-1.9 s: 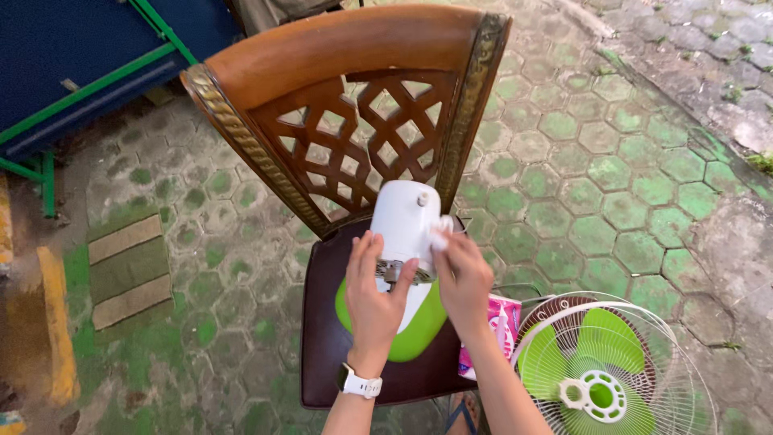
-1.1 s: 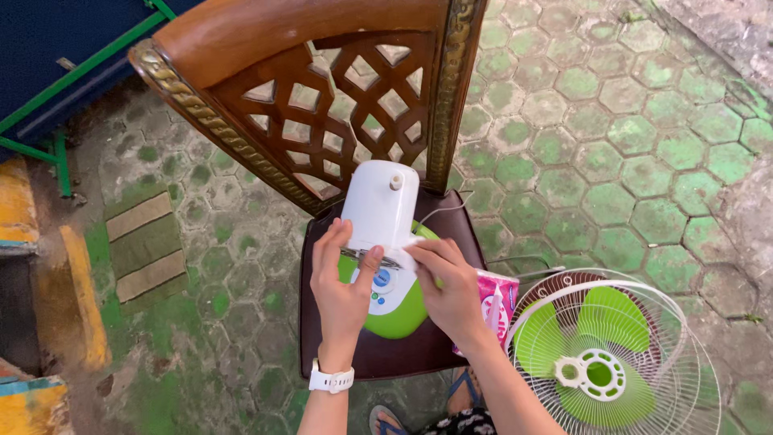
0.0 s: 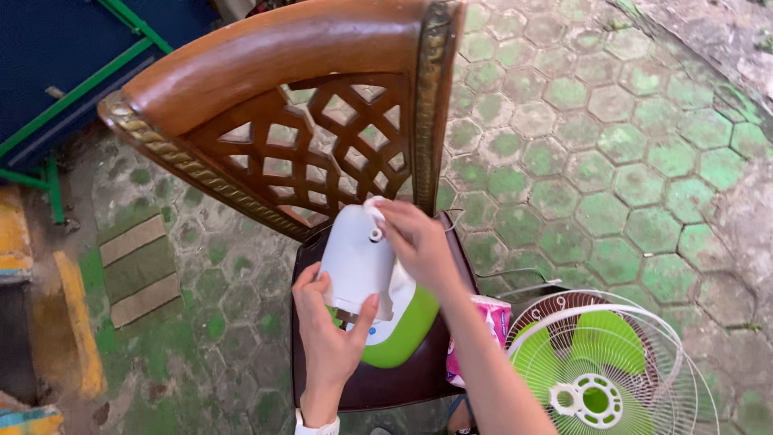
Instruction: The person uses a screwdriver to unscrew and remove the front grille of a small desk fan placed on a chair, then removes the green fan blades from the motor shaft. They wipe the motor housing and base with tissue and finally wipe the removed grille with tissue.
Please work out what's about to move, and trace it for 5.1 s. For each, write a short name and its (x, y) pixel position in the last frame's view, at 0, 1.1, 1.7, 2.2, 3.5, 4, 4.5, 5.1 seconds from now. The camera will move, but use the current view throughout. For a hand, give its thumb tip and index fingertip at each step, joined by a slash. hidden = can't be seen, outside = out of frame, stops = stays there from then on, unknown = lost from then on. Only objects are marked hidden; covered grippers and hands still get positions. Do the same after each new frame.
crumpled white tissue: (376, 210) (343, 271) (364, 230) (361, 313) outside hidden hidden outside
white wire fan grille with slotted hub: (606, 389) (606, 389) (606, 389) (606, 389) (606, 389) (606, 389) (593, 397) (569, 352)
white plastic lock nut: (564, 398) (564, 398) (564, 398) (564, 398) (564, 398) (564, 396) (602, 400) outside
left hand: (376, 297)/(329, 280) (368, 288)/(341, 247) (377, 329)/(371, 311) (356, 388)/(351, 366) (435, 371)/(435, 360) (489, 366)/(481, 354) (488, 375)/(488, 360) (444, 357)/(447, 335)
right hand: (385, 226)/(380, 213) (371, 287)/(341, 277) (372, 273)/(375, 271) (372, 310)/(352, 295) outside (537, 397)/(566, 374) (560, 392)/(592, 377) outside

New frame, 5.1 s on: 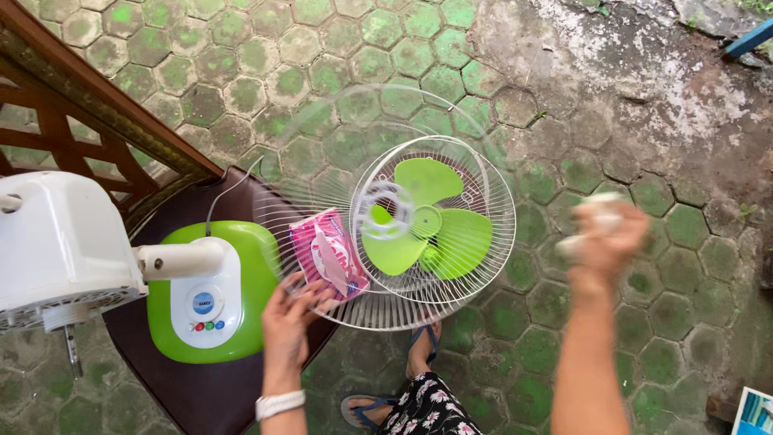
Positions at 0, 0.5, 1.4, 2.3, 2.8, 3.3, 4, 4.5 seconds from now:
crumpled white tissue: (571, 247) (585, 338) outside outside outside outside outside outside
white wire fan grille with slotted hub: (382, 209) (336, 194) outside outside outside outside outside outside
white plastic lock nut: (604, 213) (431, 224) (468, 349) hidden hidden hidden hidden hidden
left hand: (309, 295)/(304, 275) (295, 308)/(283, 285) (395, 425)/(408, 387) outside outside outside outside outside
right hand: (578, 208)/(614, 199) (425, 239)/(443, 209) outside outside outside outside outside outside

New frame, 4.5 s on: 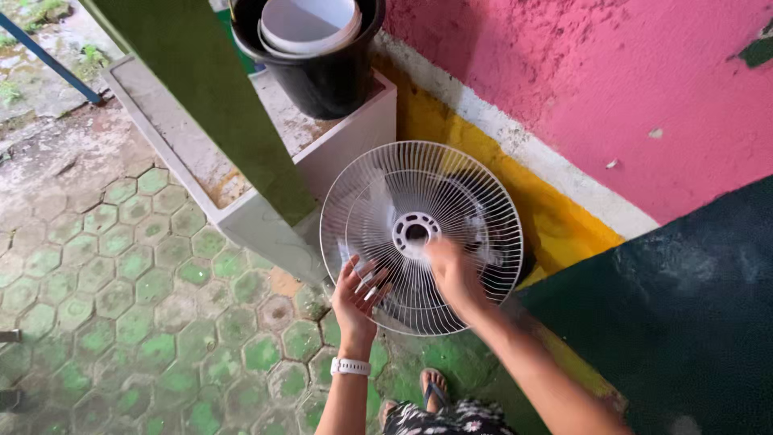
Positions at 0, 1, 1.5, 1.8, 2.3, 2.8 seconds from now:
crumpled white tissue: (419, 248) (455, 218) (497, 204) (482, 206) (434, 215) (436, 221)
white wire fan grille with slotted hub: (419, 234) (440, 204) (477, 163) (463, 189) (410, 221) (432, 211)
left hand: (351, 276)/(356, 256) (421, 226)/(400, 214) (479, 192)/(449, 176) (433, 214)/(422, 205) (357, 278)/(359, 261) (424, 255)/(397, 243)
right hand: (436, 257)/(424, 249) (455, 208)/(460, 201) (499, 198)/(503, 194) (487, 195)/(488, 189) (444, 226)/(432, 219) (442, 223)/(434, 210)

